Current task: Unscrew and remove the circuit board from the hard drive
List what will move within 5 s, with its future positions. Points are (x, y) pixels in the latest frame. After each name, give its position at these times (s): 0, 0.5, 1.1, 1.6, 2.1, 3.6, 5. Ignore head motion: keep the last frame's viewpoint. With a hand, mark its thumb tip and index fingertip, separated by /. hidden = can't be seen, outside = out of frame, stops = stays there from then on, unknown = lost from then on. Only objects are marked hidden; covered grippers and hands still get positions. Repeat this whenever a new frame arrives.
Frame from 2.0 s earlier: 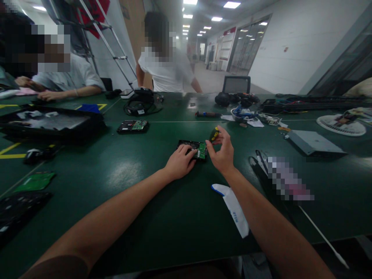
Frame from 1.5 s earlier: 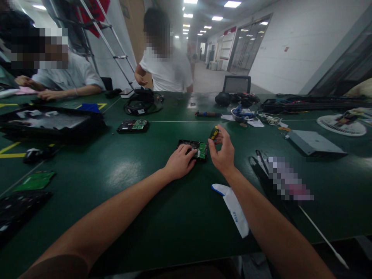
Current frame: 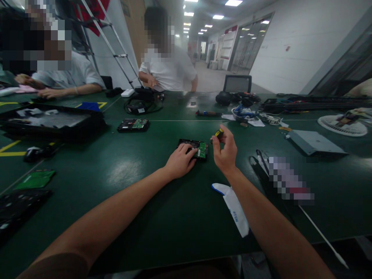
green and yellow screwdriver: (216, 136) (215, 137) (213, 137) (210, 136) stops
right hand: (215, 138)/(221, 125) (213, 139)/(218, 126) (220, 131)/(217, 126) (211, 129)/(212, 130) (211, 122)/(210, 126) (208, 119)/(207, 128) (207, 117)/(205, 131)

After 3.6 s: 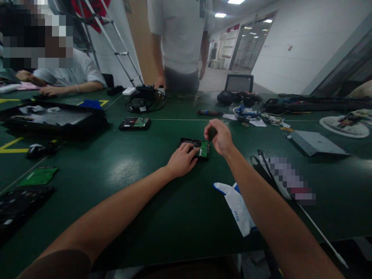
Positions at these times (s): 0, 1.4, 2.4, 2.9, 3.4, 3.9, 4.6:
right hand: (211, 118)/(210, 127) (210, 117)/(208, 131) (218, 116)/(207, 130) (212, 118)/(204, 125) (220, 115)/(208, 124) (216, 115)/(206, 125) (213, 117)/(203, 125)

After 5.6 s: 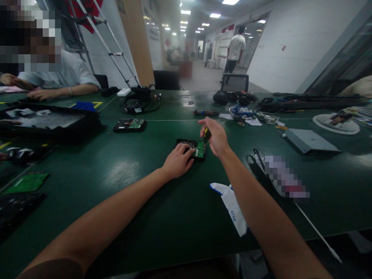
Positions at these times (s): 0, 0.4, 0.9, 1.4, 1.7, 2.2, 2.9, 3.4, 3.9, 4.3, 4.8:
green and yellow screwdriver: (206, 134) (209, 135) (209, 136) (208, 135) (207, 134) (208, 135) (210, 136) (210, 137) (206, 136) (207, 136) (223, 125)
right hand: (208, 115)/(200, 123) (214, 114)/(200, 127) (214, 114)/(200, 129) (212, 115)/(201, 129) (208, 117)/(202, 123) (211, 115)/(201, 126) (209, 117)/(204, 120) (210, 116)/(203, 123) (204, 119)/(201, 123) (208, 118)/(200, 128) (230, 105)/(218, 118)

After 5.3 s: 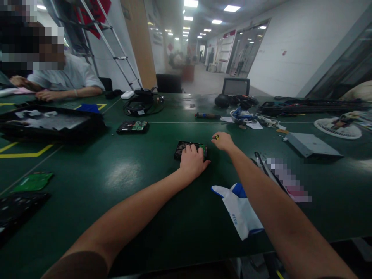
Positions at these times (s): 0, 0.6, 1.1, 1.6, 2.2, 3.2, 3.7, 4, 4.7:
green and yellow screwdriver: (216, 138) (212, 139) (209, 145) (204, 148) (206, 150) (209, 147) (213, 133) stops
left hand: (210, 160)/(200, 152) (191, 164)/(192, 152) stops
right hand: (212, 140)/(213, 138) (212, 139)/(212, 140) (205, 148)/(205, 149) (204, 149)/(203, 150) (206, 152)/(204, 152) (206, 151)/(206, 150) (207, 133)/(208, 129) stops

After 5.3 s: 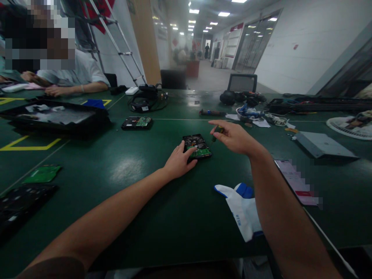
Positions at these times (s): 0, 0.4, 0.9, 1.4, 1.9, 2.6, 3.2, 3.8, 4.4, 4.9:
right hand: (214, 132)/(207, 123) (212, 126)/(210, 123) (211, 125)/(213, 129) (219, 116)/(209, 123) (214, 119)/(212, 128) (214, 121)/(213, 127) (216, 118)/(211, 126) (212, 121)/(213, 127) (218, 116)/(212, 126) (213, 120)/(213, 126)

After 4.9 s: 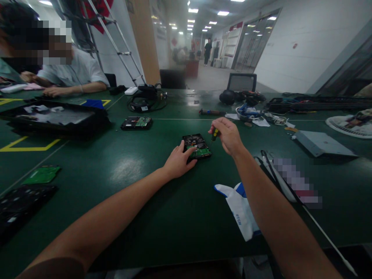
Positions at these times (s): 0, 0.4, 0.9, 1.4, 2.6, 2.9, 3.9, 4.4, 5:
right hand: (213, 120)/(213, 125) (219, 115)/(210, 127) (211, 122)/(212, 127) (218, 116)/(211, 127) (214, 120)/(211, 127) (213, 120)/(213, 127) (211, 122)/(214, 122) (210, 127)/(210, 123) (211, 128)/(206, 117)

